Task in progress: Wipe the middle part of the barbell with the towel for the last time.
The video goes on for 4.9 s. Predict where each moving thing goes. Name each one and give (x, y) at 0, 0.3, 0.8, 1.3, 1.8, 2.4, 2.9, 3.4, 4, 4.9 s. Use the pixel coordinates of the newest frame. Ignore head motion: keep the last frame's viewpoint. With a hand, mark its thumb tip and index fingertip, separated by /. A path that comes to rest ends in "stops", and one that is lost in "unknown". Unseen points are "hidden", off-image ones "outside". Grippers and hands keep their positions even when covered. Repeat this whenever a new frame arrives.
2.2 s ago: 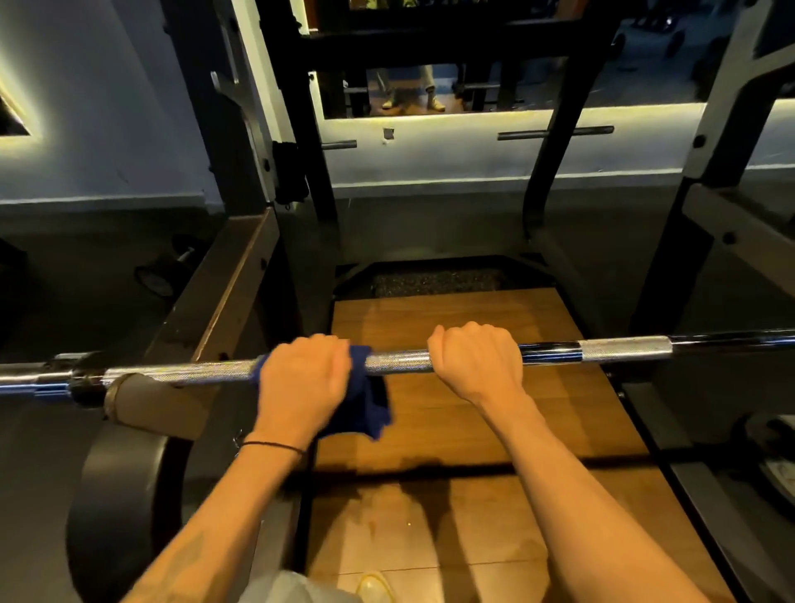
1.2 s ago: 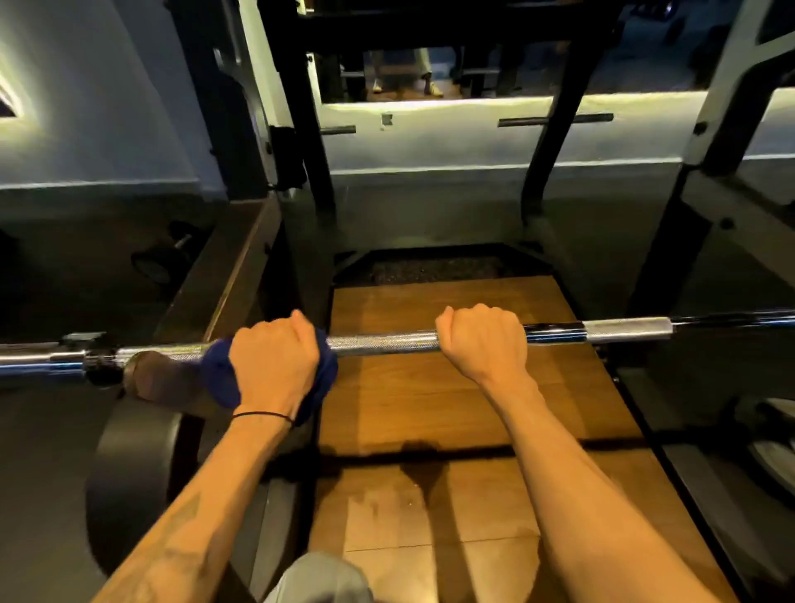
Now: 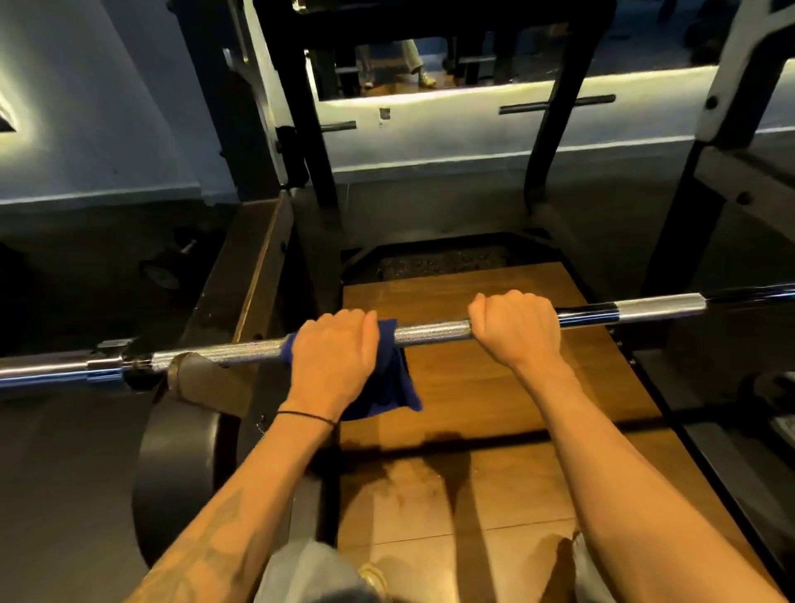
dark blue towel: (376, 370) (354, 356) (337, 367) (408, 361) (329, 367) (293, 363) (332, 367) (379, 359) (320, 364) (295, 341)
left hand: (367, 325)/(358, 339) (414, 318)/(405, 331) (335, 321)/(325, 345) (391, 325)/(381, 340) (306, 341)/(299, 346) (278, 326)/(273, 348) (310, 327)/(304, 340) (394, 323)/(386, 339) (385, 317)/(371, 341) (275, 314)/(293, 318)
right hand: (482, 297)/(496, 327) (480, 293)/(495, 327) (485, 301)/(497, 331) (487, 311)/(495, 320) (418, 324)/(427, 328) (415, 307)/(427, 321) (419, 310)/(432, 329) (418, 302)/(435, 321) (433, 312)/(445, 336) (446, 319)/(448, 327)

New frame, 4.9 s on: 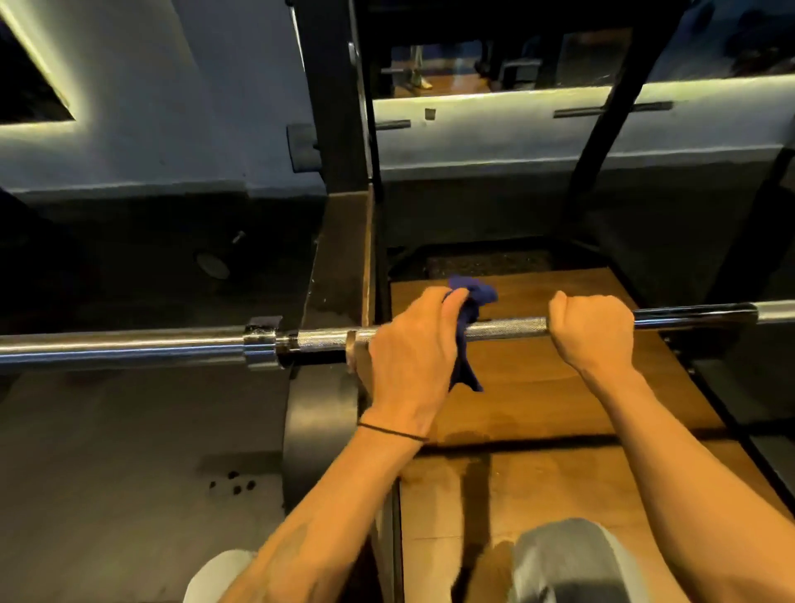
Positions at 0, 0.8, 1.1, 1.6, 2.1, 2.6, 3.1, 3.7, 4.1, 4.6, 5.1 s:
dark blue towel: (465, 323) (325, 369) (335, 371) (329, 368) (304, 338) (254, 315) (183, 330) (245, 330) (179, 349) (219, 323) hidden
left hand: (453, 296)/(455, 301) (305, 313)/(300, 330) (351, 337)/(342, 341) (319, 323)/(309, 338) (231, 285)/(243, 303) (322, 328)/(323, 335) (195, 326)/(199, 340) (288, 350)/(298, 329) (150, 324)/(156, 329) (201, 344)/(190, 337) (246, 331)/(239, 330)
right hand: (566, 312)/(571, 319) (561, 305)/(569, 321) (509, 311)/(511, 332) (371, 326)/(377, 331) (372, 322)/(380, 331) (365, 319)/(377, 329) (365, 317)/(379, 331) stops

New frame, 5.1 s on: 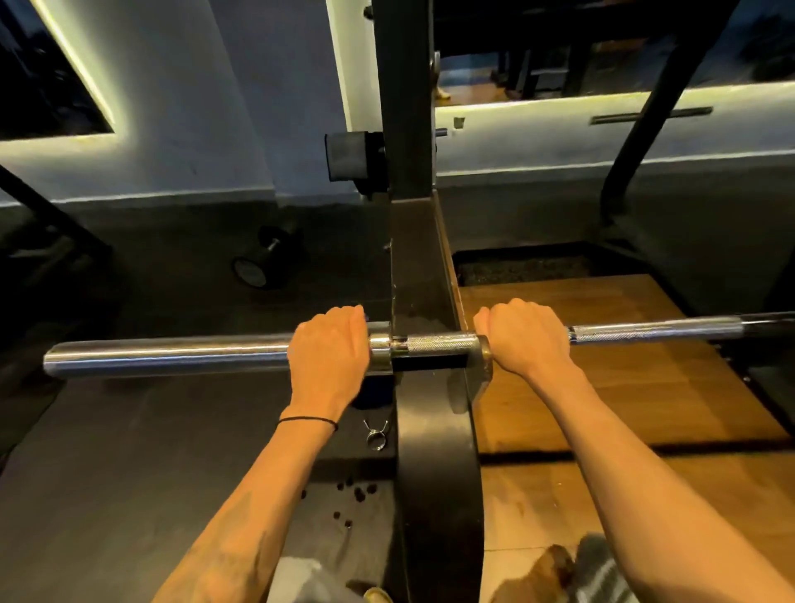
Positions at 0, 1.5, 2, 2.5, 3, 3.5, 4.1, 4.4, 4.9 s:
dark blue towel: hidden (210, 334) (319, 341) (242, 306) (90, 334) (224, 336) (129, 332) (273, 334) (296, 328)
left hand: (355, 334)/(351, 333) (197, 337)/(194, 345) (306, 345)/(299, 336) (268, 327)/(267, 336) (77, 334)/(86, 346) (187, 358)/(184, 329) (150, 336)/(147, 341) (272, 346)/(277, 331) (275, 328)/(291, 301)
right hand: (479, 315)/(497, 337) (375, 322)/(389, 334) (379, 326)/(393, 333) (381, 322)/(391, 335) (382, 316)/(389, 331) (376, 318)/(387, 330) (376, 319)/(389, 334) (373, 324)/(387, 337) (365, 349)/(390, 308)

